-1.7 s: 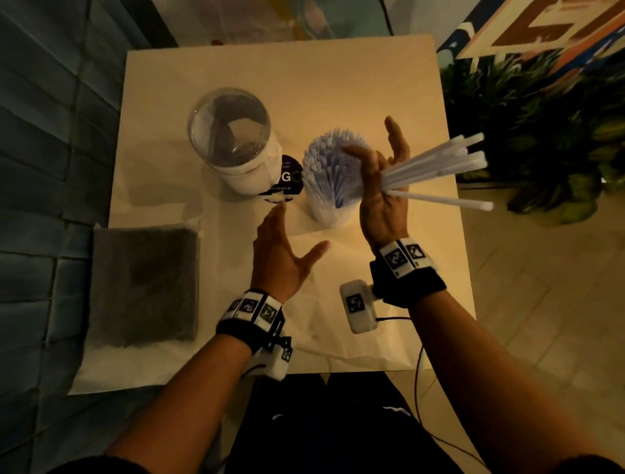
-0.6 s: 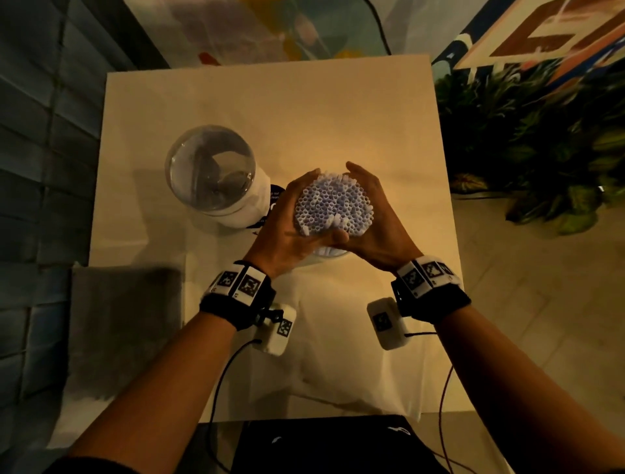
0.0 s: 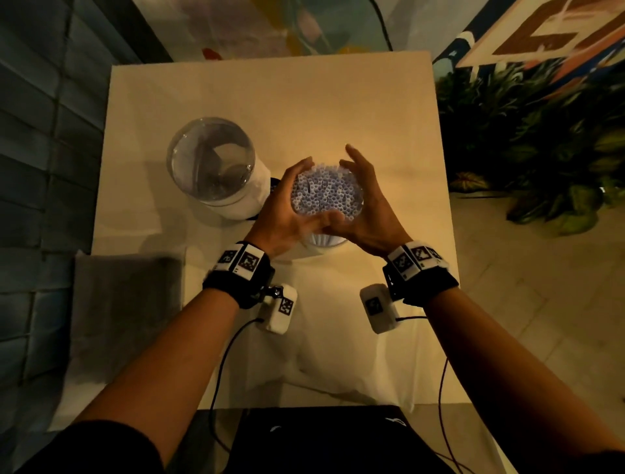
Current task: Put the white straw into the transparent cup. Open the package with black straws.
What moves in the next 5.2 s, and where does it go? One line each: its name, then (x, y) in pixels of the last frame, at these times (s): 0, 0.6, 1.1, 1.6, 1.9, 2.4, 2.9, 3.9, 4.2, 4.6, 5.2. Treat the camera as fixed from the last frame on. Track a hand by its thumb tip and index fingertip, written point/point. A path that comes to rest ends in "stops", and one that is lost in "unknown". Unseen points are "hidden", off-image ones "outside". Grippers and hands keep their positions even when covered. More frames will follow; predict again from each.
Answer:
empty clear plastic bag: (330, 332) (330, 332) (339, 327) (367, 330) stops
plastic package of black straws: (127, 323) (127, 323) (121, 328) (138, 326) (153, 319) (150, 321) (137, 331) (141, 336) (153, 331) (170, 335) (166, 325)
left hand: (339, 214)/(311, 163) (228, 295)/(220, 281) (160, 385)/(117, 349) (159, 383)/(140, 355) (131, 422)/(133, 430) (158, 421)/(150, 446) (227, 399)/(230, 410) (231, 381)/(237, 381) (199, 396)/(197, 404) (207, 443)/(211, 452) (227, 355)/(219, 331)
right hand: (315, 223)/(348, 154) (333, 300)/(338, 280) (328, 380)/(314, 331) (324, 362)/(321, 317) (212, 387)/(221, 382) (240, 348)/(249, 342) (234, 369)/(241, 376) (236, 375)/(236, 392) (245, 360)/(248, 375) (268, 300)/(270, 311) (261, 341)/(261, 350)

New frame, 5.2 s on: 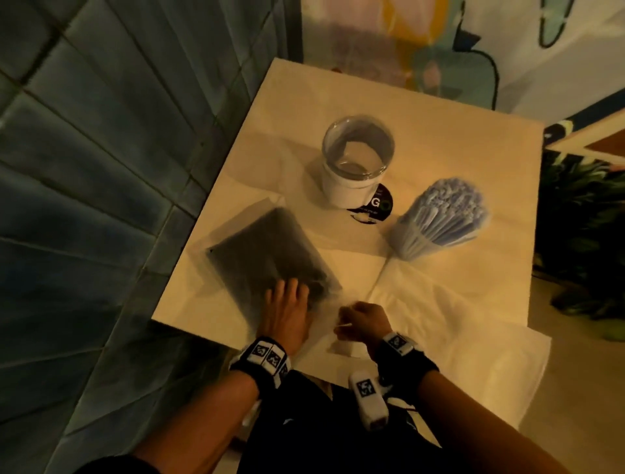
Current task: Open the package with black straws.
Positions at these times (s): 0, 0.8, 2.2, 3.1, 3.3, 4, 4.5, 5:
plastic package of black straws: (271, 266) (244, 258) (254, 256) (255, 261) (252, 261) (252, 263) stops
left hand: (308, 312)/(304, 290) (287, 253)/(283, 265) (269, 235)/(275, 243) (269, 277)/(261, 228) stops
right hand: (341, 311)/(340, 318) (296, 272)/(299, 277) (329, 276)/(327, 291) (298, 263)/(297, 258) (290, 271)/(290, 260) (285, 243)/(288, 239) (294, 249)/(293, 244) (304, 263)/(303, 244)

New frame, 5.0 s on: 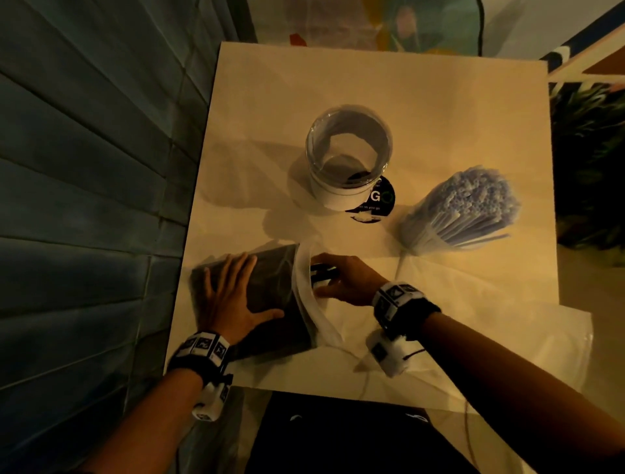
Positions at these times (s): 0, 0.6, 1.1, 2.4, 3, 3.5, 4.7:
bunch of black straws: (324, 273) (336, 261) (347, 258) (312, 268) (323, 268) (324, 266) (392, 224)
right hand: (314, 292)/(307, 268) (327, 259)/(326, 262) (333, 248)/(325, 258) (310, 282)/(316, 294) (304, 283)/(310, 287) (303, 274)/(307, 277) (367, 229)/(367, 234)

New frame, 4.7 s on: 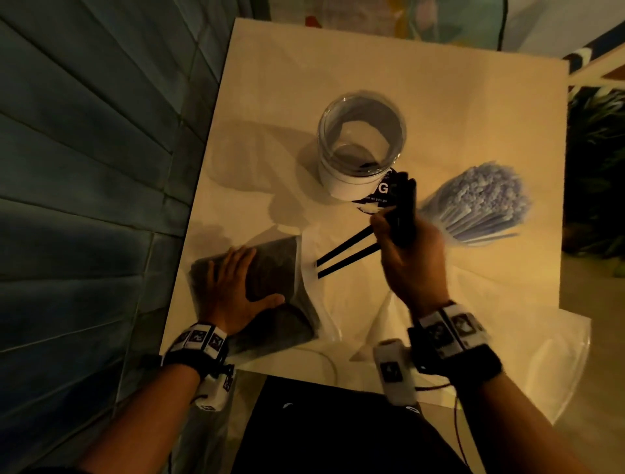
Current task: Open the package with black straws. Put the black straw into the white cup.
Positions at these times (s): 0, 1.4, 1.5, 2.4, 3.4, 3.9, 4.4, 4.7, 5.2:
plastic package of black straws: (262, 296) (249, 285) (249, 285) (249, 285) (249, 285) (249, 285) (261, 295) (256, 297) (253, 302)
white cup with clear rim: (359, 146) (359, 146) (359, 146) (359, 146) (359, 165) (367, 175) (362, 178) stops
bunch of black straws: (401, 215) (331, 234) (310, 219) (424, 179) (392, 145) (373, 160) (379, 158) stops
left hand: (282, 293)/(253, 248) (350, 268)/(333, 284) (337, 245)/(325, 261) (387, 221)/(384, 211) (365, 205)/(361, 207) (360, 214)/(363, 200) (279, 330)/(250, 262) (280, 325)/(246, 259) (278, 325)/(245, 260)
right hand: (376, 218)/(375, 223) (343, 134)/(310, 150) (379, 132)/(344, 115) (401, 127)/(386, 176) (376, 101)/(387, 113) (409, 121)/(406, 131) (313, 282)/(304, 266) (299, 288)/(295, 271) (292, 281)/(291, 268)

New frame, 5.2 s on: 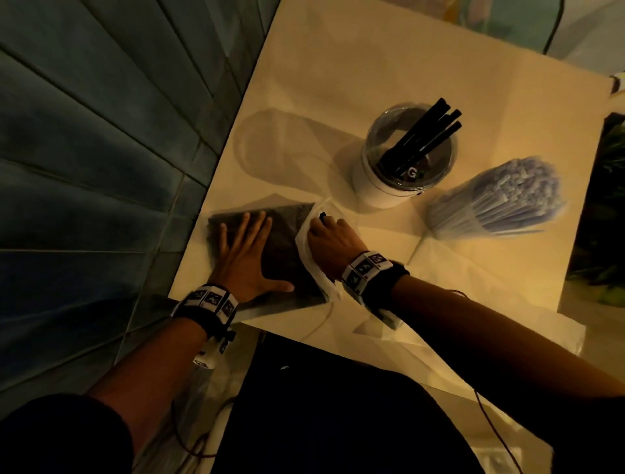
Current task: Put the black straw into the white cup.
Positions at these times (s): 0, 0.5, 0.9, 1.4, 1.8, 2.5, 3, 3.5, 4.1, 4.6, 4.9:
plastic package of black straws: (275, 258) (276, 258) (278, 258) (278, 257) (284, 256) (298, 235) stops
bunch of black straws: hidden hidden hidden (375, 262) (413, 267) (341, 226) (414, 173) (409, 176) (527, 84) (443, 125) (449, 131)
left hand: (295, 284)/(269, 218) (295, 284)/(268, 218) (294, 286)/(269, 217) (294, 282)/(270, 213) (301, 275)/(274, 211) (301, 164)/(329, 171) (320, 198)/(358, 185) (345, 197)/(366, 205) (397, 176)/(394, 164) (398, 178)/(389, 178) (389, 178)/(395, 159)
right hand: (314, 245)/(313, 234) (321, 258)/(313, 237) (335, 244)/(338, 243) (393, 267)/(390, 273) (436, 288)/(436, 297) (353, 252)/(354, 258) (345, 177)/(353, 194) (364, 164)/(377, 169) (497, 56)/(491, 87) (469, 65)/(469, 81) (458, 104)/(455, 118)

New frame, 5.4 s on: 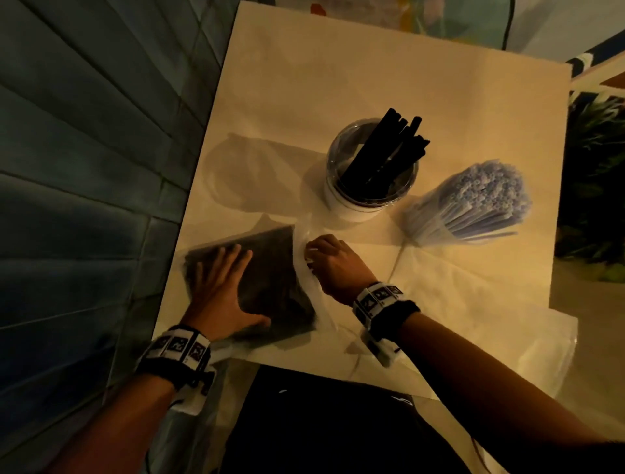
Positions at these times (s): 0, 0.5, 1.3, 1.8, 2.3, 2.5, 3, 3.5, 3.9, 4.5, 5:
plastic package of black straws: (257, 285) (251, 293) (247, 296) (249, 296) (251, 297) (251, 297) (252, 298) (256, 313) stops
bunch of black straws: hidden hidden hidden hidden hidden (322, 268) (362, 281) (357, 258) (233, 214) (192, 179) (426, 211)
left hand: (271, 321)/(248, 250) (275, 319)/(249, 247) (276, 317)/(247, 245) (277, 317)/(250, 244) (278, 317)/(250, 245) (278, 317)/(250, 244) (277, 315)/(250, 243) (318, 314)/(291, 233) (277, 198)/(257, 223) (287, 196)/(264, 217) (337, 246)/(348, 254)
right hand: (314, 274)/(305, 258) (300, 282)/(294, 269) (303, 277)/(296, 251) (299, 266)/(294, 242) (302, 270)/(294, 253) (328, 268)/(320, 260) (391, 287)/(393, 293) (383, 299)/(390, 309) (279, 281)/(289, 279) (325, 187)/(291, 200) (399, 172)/(405, 219)

